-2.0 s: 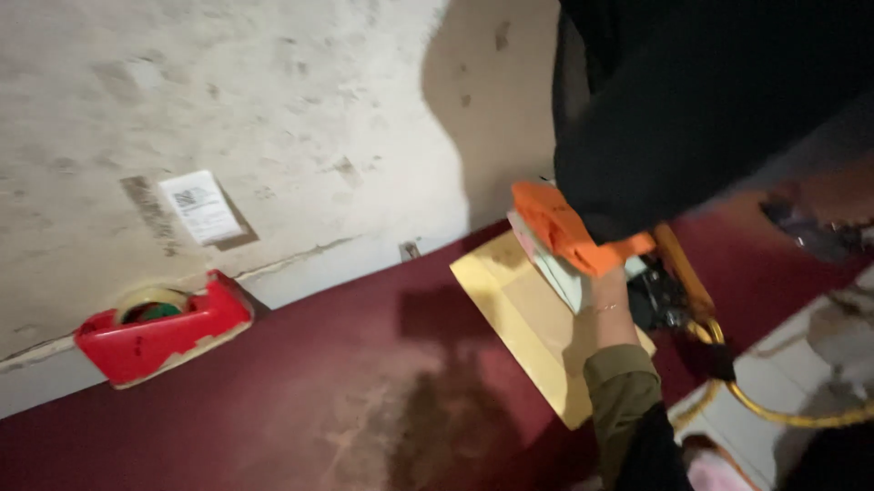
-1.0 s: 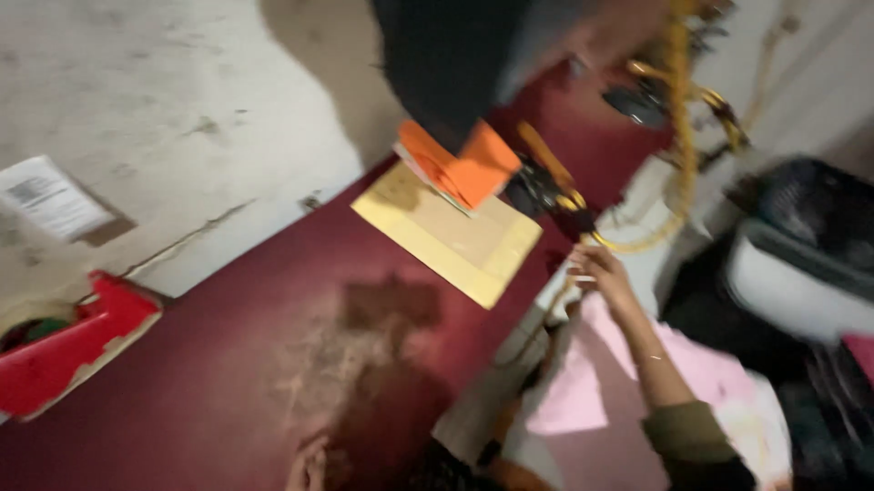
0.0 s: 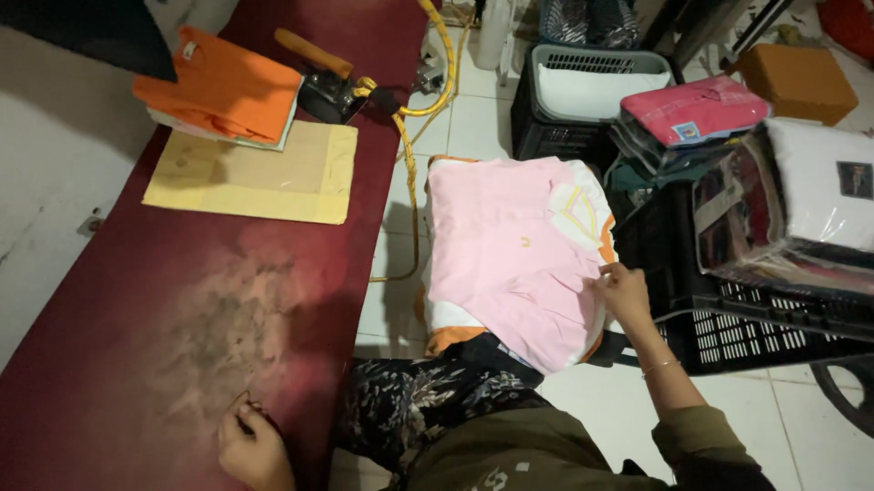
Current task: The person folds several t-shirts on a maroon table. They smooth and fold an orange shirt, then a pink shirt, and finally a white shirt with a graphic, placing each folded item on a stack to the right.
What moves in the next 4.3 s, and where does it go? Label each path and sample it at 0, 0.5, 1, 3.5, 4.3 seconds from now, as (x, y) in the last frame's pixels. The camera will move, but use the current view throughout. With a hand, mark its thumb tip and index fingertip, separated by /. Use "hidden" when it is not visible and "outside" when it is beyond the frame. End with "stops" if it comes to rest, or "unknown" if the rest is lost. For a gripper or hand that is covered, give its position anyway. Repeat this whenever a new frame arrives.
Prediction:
pink collared shirt dress: (512, 252) (511, 260) (481, 231) outside (207, 453)
left hand: (244, 406)/(248, 400) (245, 410)/(246, 400) (216, 483)/(217, 467) outside outside
right hand: (592, 281)/(603, 273) (581, 281)/(595, 278) (443, 132)/(437, 124) unknown

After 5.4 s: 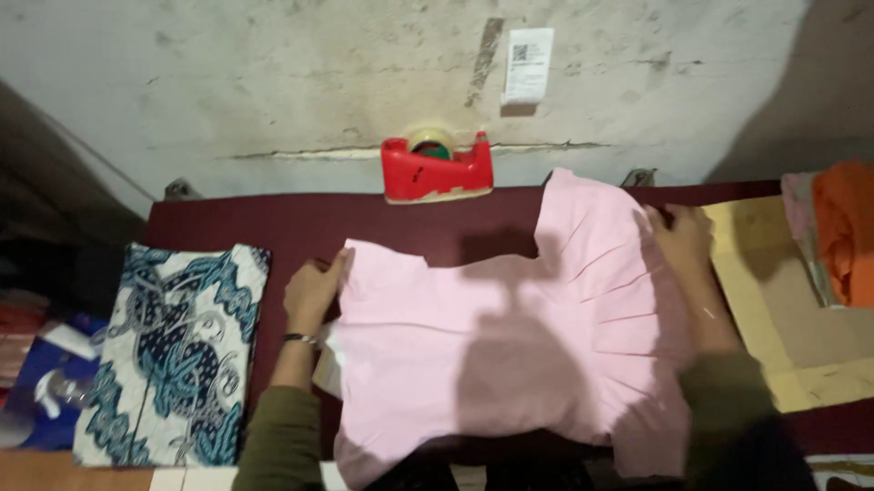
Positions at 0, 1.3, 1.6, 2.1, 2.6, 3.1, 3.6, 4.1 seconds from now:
pink collared shirt dress: (512, 341) (520, 291) (527, 310) (532, 333) (527, 344) (534, 352) (530, 338) (518, 321)
left hand: (343, 253)/(326, 274) (380, 359)/(333, 345) (357, 387)/(346, 356) (366, 455)/(310, 423) outside/(345, 460) (358, 386)/(368, 362) (317, 376)/(328, 360) (330, 414)/(320, 407)
right hand: (642, 213)/(667, 209) (683, 421)/(705, 420) (696, 424)/(717, 446) (692, 490)/(689, 487) outside outside (774, 326)/(768, 309) (729, 353)/(728, 349)

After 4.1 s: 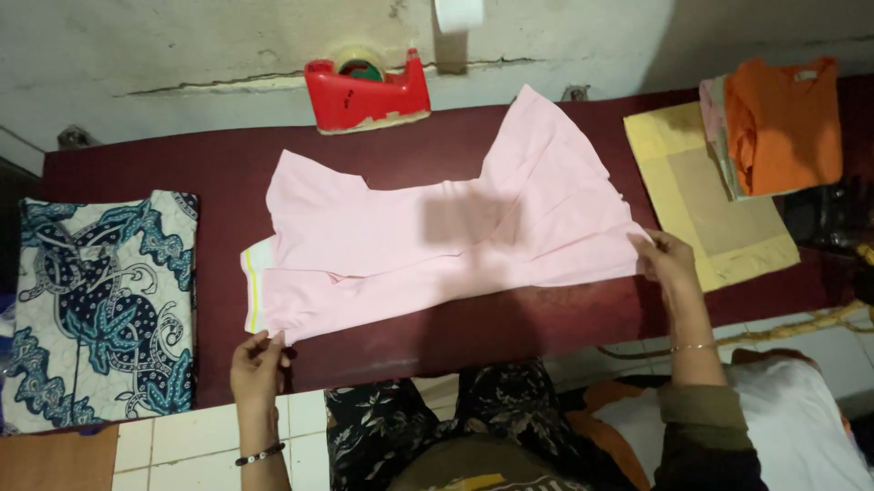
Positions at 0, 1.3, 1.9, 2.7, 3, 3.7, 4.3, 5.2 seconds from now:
pink collared shirt dress: (457, 239) (452, 240) (464, 247) (468, 265) (462, 265) (466, 261) (467, 261) (463, 279)
left hand: (281, 337)/(271, 335) (279, 333)/(279, 334) (283, 345)/(283, 358) (285, 324)/(269, 329) (289, 306)/(264, 306) (308, 187)/(299, 188) (319, 286)/(325, 265) (355, 286)/(319, 246)
right hand: (636, 240)/(636, 238) (640, 262)/(641, 260) (664, 279)/(664, 281) (612, 292)/(613, 273) (520, 293)/(539, 254) (293, 335)/(300, 280) (317, 334)/(312, 306) (544, 155)/(543, 135)

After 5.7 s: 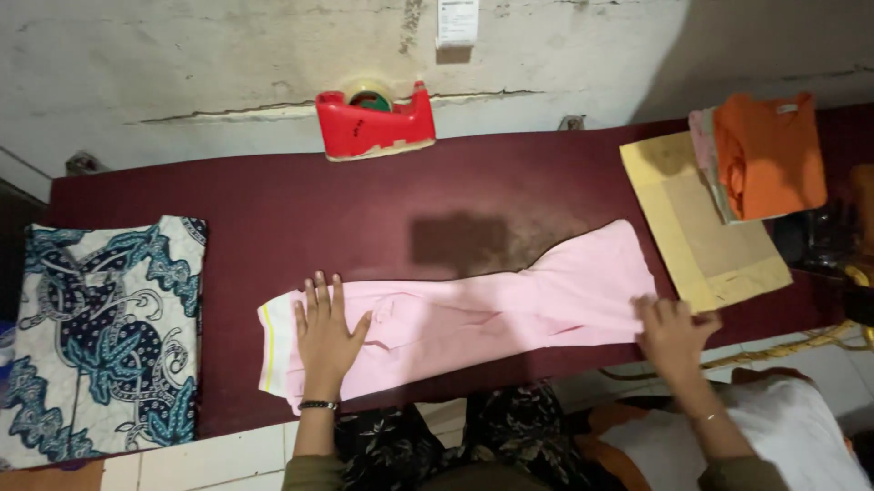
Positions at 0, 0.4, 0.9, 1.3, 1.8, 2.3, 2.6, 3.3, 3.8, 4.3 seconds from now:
pink collared shirt dress: (471, 321) (471, 321) (474, 320) (473, 315) (471, 310) (470, 304) (469, 302) (462, 308) (465, 295) (463, 307)
left hand: (371, 313)/(333, 275) (369, 312)/(332, 275) (366, 311)/(330, 274) (366, 311)/(330, 273) (408, 316)/(382, 277) (384, 302)/(381, 290) (381, 304)/(380, 293) (416, 328)/(397, 294) (471, 290)/(482, 257) (573, 333)/(570, 275)
right hand: (643, 328)/(648, 301) (650, 328)/(643, 313) (630, 218)/(629, 223) (595, 244)/(595, 242) (523, 282)/(519, 268) (449, 302)/(449, 275) (547, 282)/(545, 263) (640, 278)/(651, 254) (645, 283)/(666, 263) (659, 324)/(658, 315)

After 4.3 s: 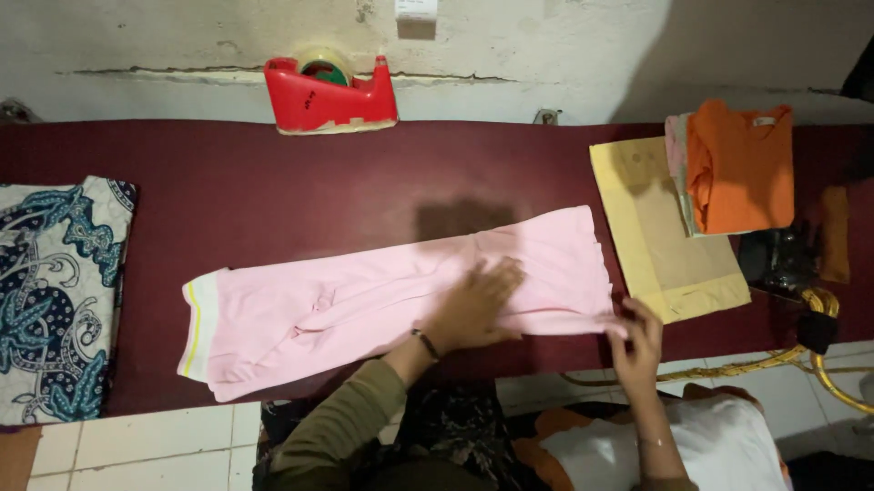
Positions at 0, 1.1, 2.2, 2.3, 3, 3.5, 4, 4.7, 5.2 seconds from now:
pink collared shirt dress: (410, 297) (395, 297) (352, 296) (353, 299) (358, 298) (364, 298) (364, 297) (429, 284) (412, 290)
left hand: (519, 332)/(521, 272) (490, 316)/(484, 252) (353, 306)/(356, 280) (334, 308)/(333, 281) (244, 357)/(215, 351) (245, 344)/(253, 335) (265, 341)/(283, 323) (402, 332)/(386, 289) (311, 323)/(301, 299)
right hand: (606, 327)/(606, 318) (528, 257)/(542, 227) (423, 277)/(439, 236) (422, 277)/(439, 237) (357, 318)/(369, 271) (345, 357)/(357, 283) (447, 282)/(425, 267) (531, 290)/(492, 249) (356, 361)/(351, 290)

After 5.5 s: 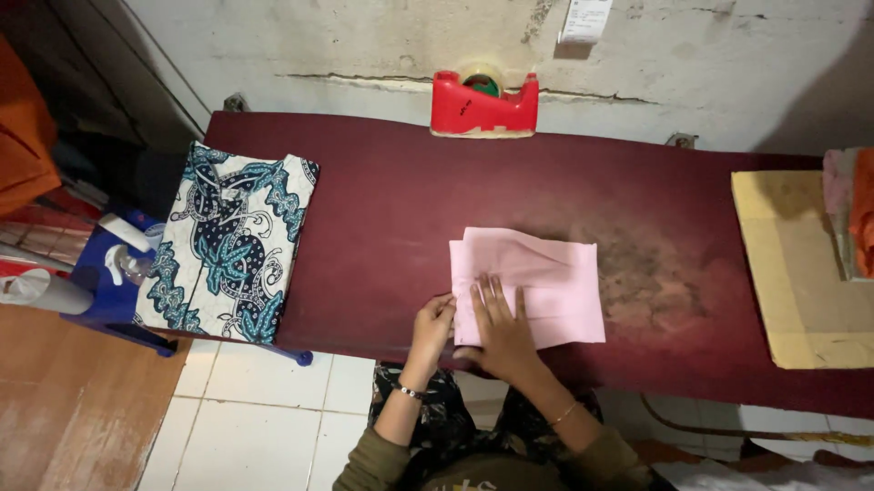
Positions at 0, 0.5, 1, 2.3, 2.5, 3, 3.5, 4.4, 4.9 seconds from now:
pink collared shirt dress: (527, 288) (544, 289) (543, 310) (547, 315) (553, 320) (545, 366) (552, 325) (544, 307) (538, 313)
left hand: (450, 303)/(455, 297) (419, 282)/(434, 272) (469, 292)/(470, 289) (530, 274)/(537, 266) (530, 323)/(532, 306) (499, 473)/(495, 456) (504, 369)/(501, 334) (497, 325)/(463, 280) (492, 329)/(479, 313)
right hand: (459, 348)/(476, 285) (572, 262)/(562, 245) (637, 304)/(629, 295) (601, 294)/(596, 274) (602, 334)/(600, 308) (605, 481)/(609, 455) (599, 375)/(615, 346) (585, 323)/(631, 285) (581, 341)/(607, 303)

